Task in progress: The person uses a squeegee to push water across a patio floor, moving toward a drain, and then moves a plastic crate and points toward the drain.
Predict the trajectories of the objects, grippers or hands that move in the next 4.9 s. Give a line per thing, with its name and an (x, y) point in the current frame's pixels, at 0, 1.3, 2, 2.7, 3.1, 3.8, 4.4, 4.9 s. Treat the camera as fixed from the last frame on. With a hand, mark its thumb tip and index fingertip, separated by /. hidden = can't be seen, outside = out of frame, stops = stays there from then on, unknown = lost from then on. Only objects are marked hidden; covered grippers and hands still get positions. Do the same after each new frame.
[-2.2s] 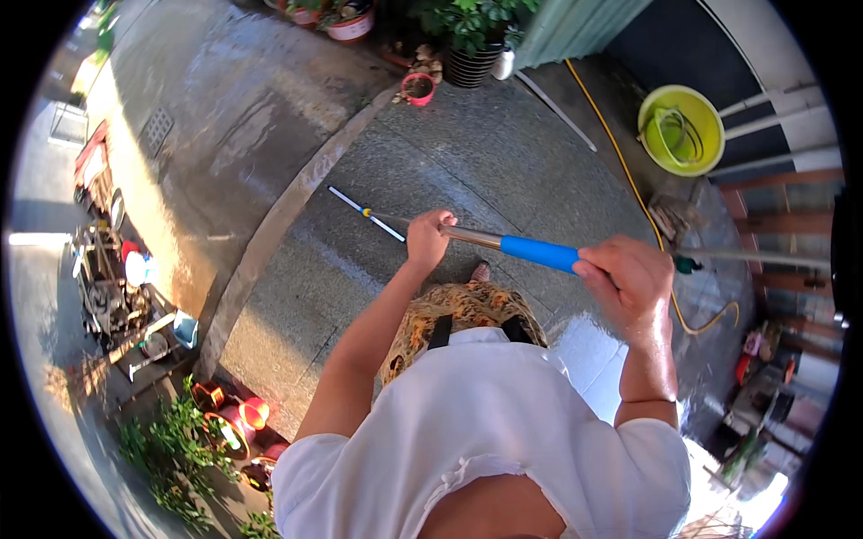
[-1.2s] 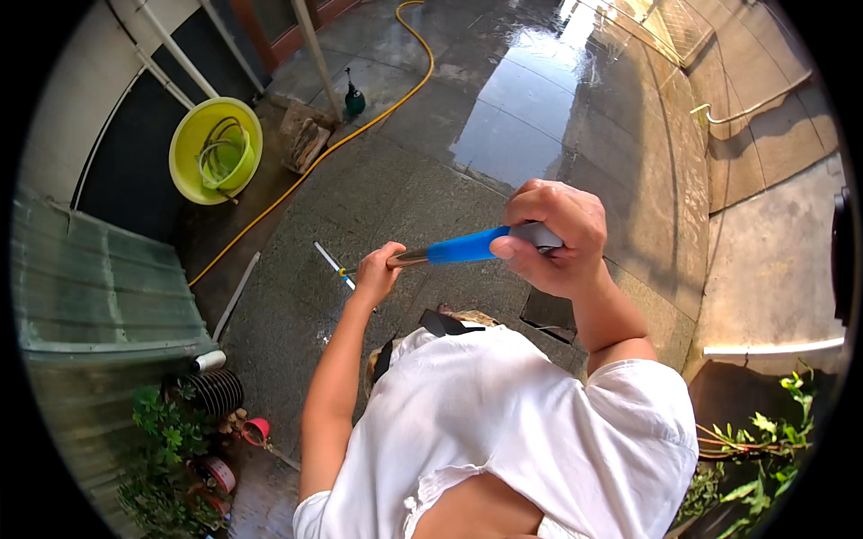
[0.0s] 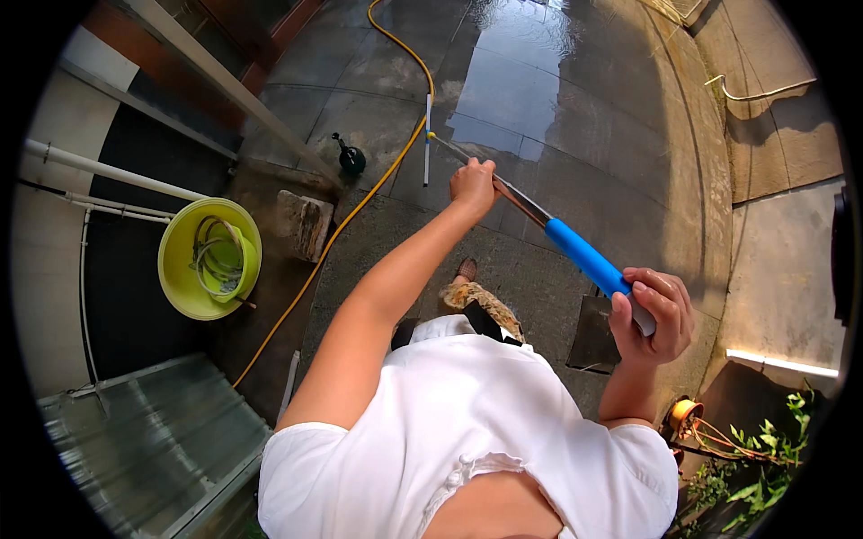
long squeegee with blue grip: (483, 172) (410, 142) (486, 170) (415, 125) (423, 140) (425, 209) (534, 276) (499, 208)
yellow garden hose: (378, 186) (378, 186) (392, 190) (356, 269) (335, 329) (367, 302) (376, 395) (410, 424)
left hand: (507, 188)/(488, 175) (394, 183)/(385, 180) (400, 190)/(396, 187) (351, 273)/(359, 270) (329, 349)/(333, 346) (374, 300)/(374, 298) (379, 397)/(380, 397) (419, 426)/(409, 427)
right hand: (608, 292)/(635, 291) (451, 222)/(458, 221) (476, 240)/(481, 240) (391, 181)/(395, 178) (398, 202)/(404, 197) (411, 272)/(414, 266) (608, 371)/(603, 340) (550, 263)/(542, 235)

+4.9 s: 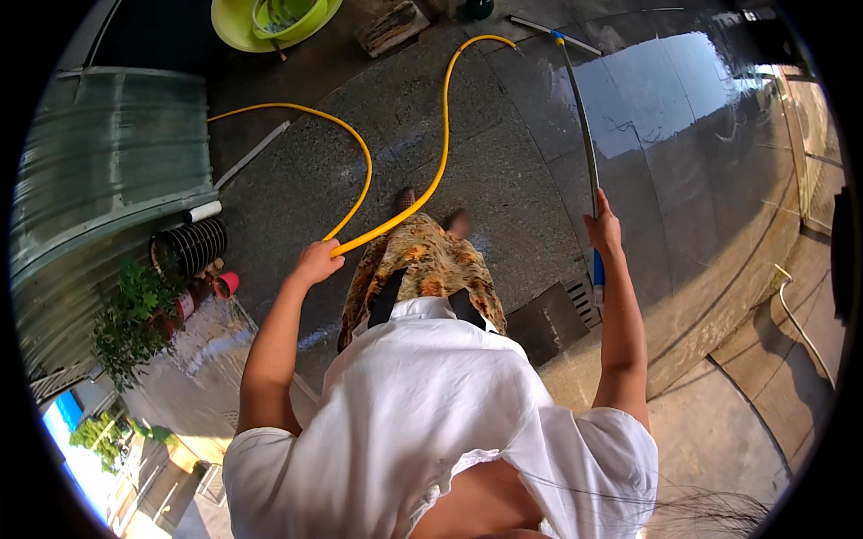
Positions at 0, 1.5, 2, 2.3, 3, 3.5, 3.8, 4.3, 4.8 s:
long squeegee with blue grip: (587, 135) (313, 310) (297, 287) (310, 321) (285, 325) (301, 321) (295, 312) (372, 252) (371, 239)
yellow garden hose: (337, 251) (326, 398) (340, 400) (336, 392) (365, 369) (395, 352) (382, 294) (323, 373) (319, 368)
left hand: (345, 258)/(335, 253) (313, 392)/(318, 391) (328, 395)/(331, 392) (323, 386)/(332, 382) (356, 358)/(368, 331) (350, 286)/(362, 280) (356, 269)/(360, 272) (326, 369)/(324, 366) (331, 348)/(320, 345)
right hand: (585, 219)/(599, 192) (439, 351)/(429, 326) (357, 292)/(334, 277) (376, 342)/(373, 328) (336, 338)/(333, 340) (377, 370)/(375, 360) (387, 368)/(377, 353) (469, 322)/(459, 294) (465, 295)/(445, 272)

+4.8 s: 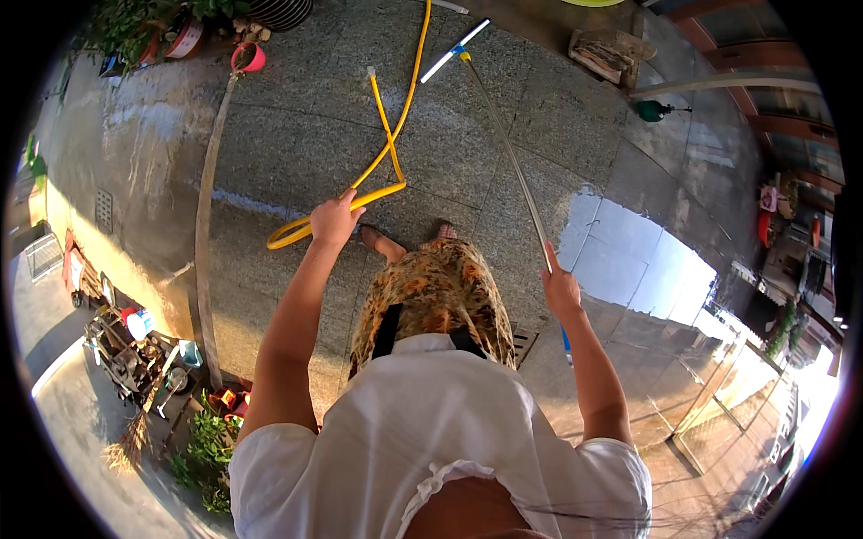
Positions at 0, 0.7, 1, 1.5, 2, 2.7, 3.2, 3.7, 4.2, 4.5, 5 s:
long squeegee with blue grip: (515, 162) (436, 124) (413, 176) (330, 163) (269, 209) (182, 180) (125, 178) (111, 207) (147, 196) (140, 161) (118, 168)
yellow garden hose: (317, 220) (255, 295) (272, 334) (263, 317) (222, 293) (229, 243) (208, 252) (201, 260) (189, 234) stops
left hand: (357, 210)/(345, 197) (238, 279)/(247, 284) (240, 326)/(249, 327) (215, 317)/(223, 317) (165, 290)/(164, 285) (192, 245)/(195, 245) (161, 239)/(162, 240) (164, 260)/(167, 264) (165, 201)/(175, 199) (153, 184)/(163, 182) (129, 149)/(136, 141)
right hand: (545, 277)/(552, 246) (501, 205)/(500, 173) (510, 272)/(504, 234) (453, 219)/(426, 185) (381, 214)/(352, 193) (231, 149)/(226, 140) (168, 129)/(157, 126) (133, 165)/(126, 165) (159, 160)/(156, 158) (138, 128)/(138, 124) (117, 135)/(123, 134)

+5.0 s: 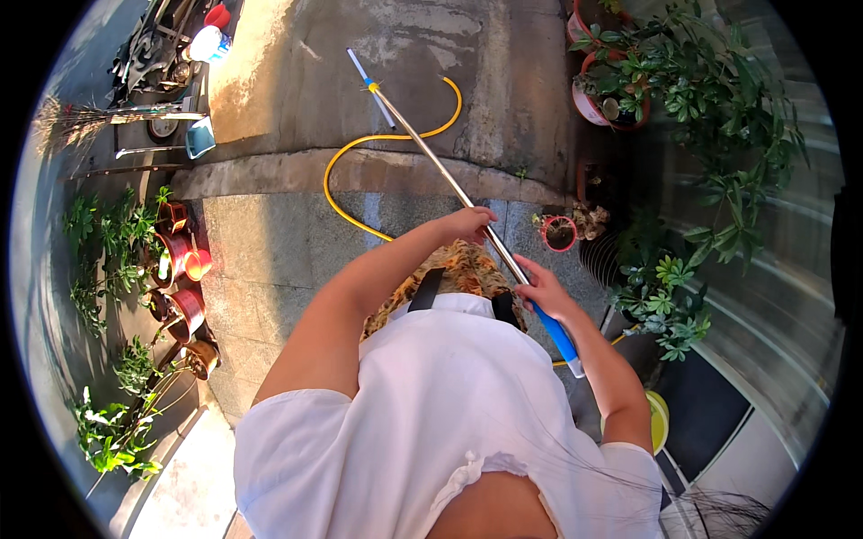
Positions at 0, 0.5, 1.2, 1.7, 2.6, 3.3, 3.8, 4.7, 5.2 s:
long squeegee with blue grip: (456, 189) (396, 114) (395, 20) outside outside outside outside outside outside
left hand: (485, 222)/(493, 216) (414, 123)/(418, 122) (425, 36)/(421, 28) outside outside outside outside outside outside
right hand: (518, 289)/(514, 257) (461, 146)/(449, 139) outside outside unknown

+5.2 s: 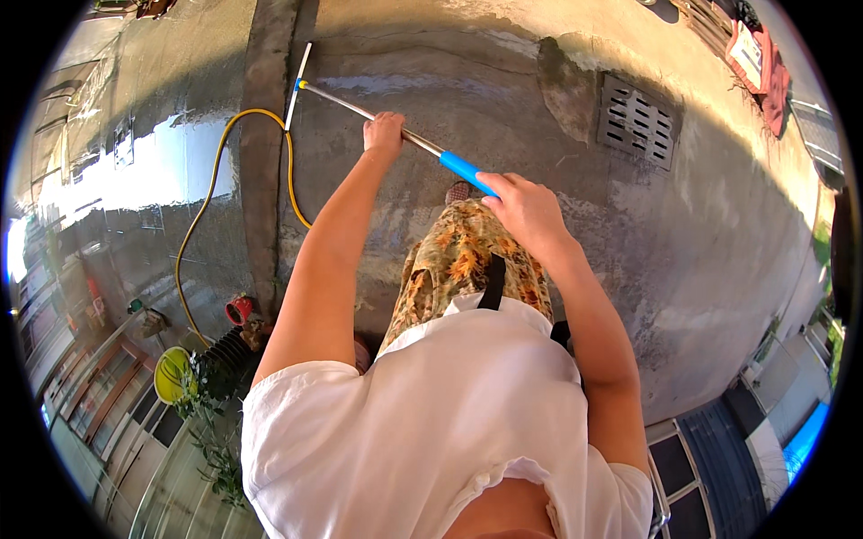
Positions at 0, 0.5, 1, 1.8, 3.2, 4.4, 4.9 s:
long squeegee with blue grip: (383, 124) (592, 129) (447, 169) (634, 311) (396, 289) (456, 294) (603, 282)
left hand: (408, 136)/(408, 129) (617, 166)/(622, 161) (466, 179)/(467, 176) (644, 329)/(646, 324) (427, 277)/(429, 271) (501, 279)/(501, 256) (644, 287)/(642, 276)
right hand: (500, 199)/(501, 178) (721, 288)/(727, 266) (574, 257)/(577, 241) (701, 435)/(709, 422) (510, 371)/(501, 350) (598, 359)/(586, 340) (753, 347)/(754, 331)

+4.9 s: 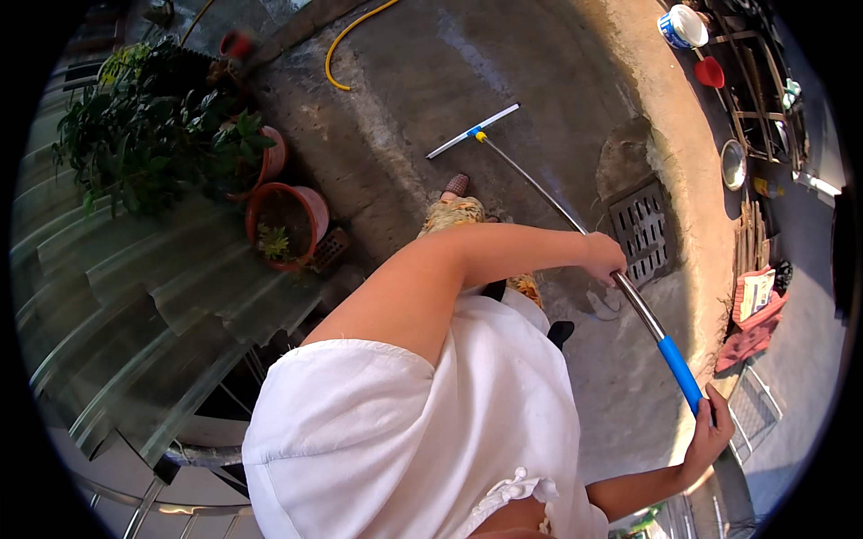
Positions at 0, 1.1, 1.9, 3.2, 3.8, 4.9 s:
long squeegee with blue grip: (588, 234) (543, 156) (524, 140) (550, 275) (562, 222) (584, 239)
left hand: (607, 284)/(610, 276) (577, 199)/(582, 195) (567, 173)/(571, 169) (569, 313)/(564, 301) (558, 249)/(566, 241) (579, 260)/(580, 249)
right hand: (702, 399)/(708, 383) (715, 274)/(711, 268) (721, 249)/(719, 223) (630, 421)/(636, 397) (599, 368)/(609, 348) (620, 372)/(627, 357)

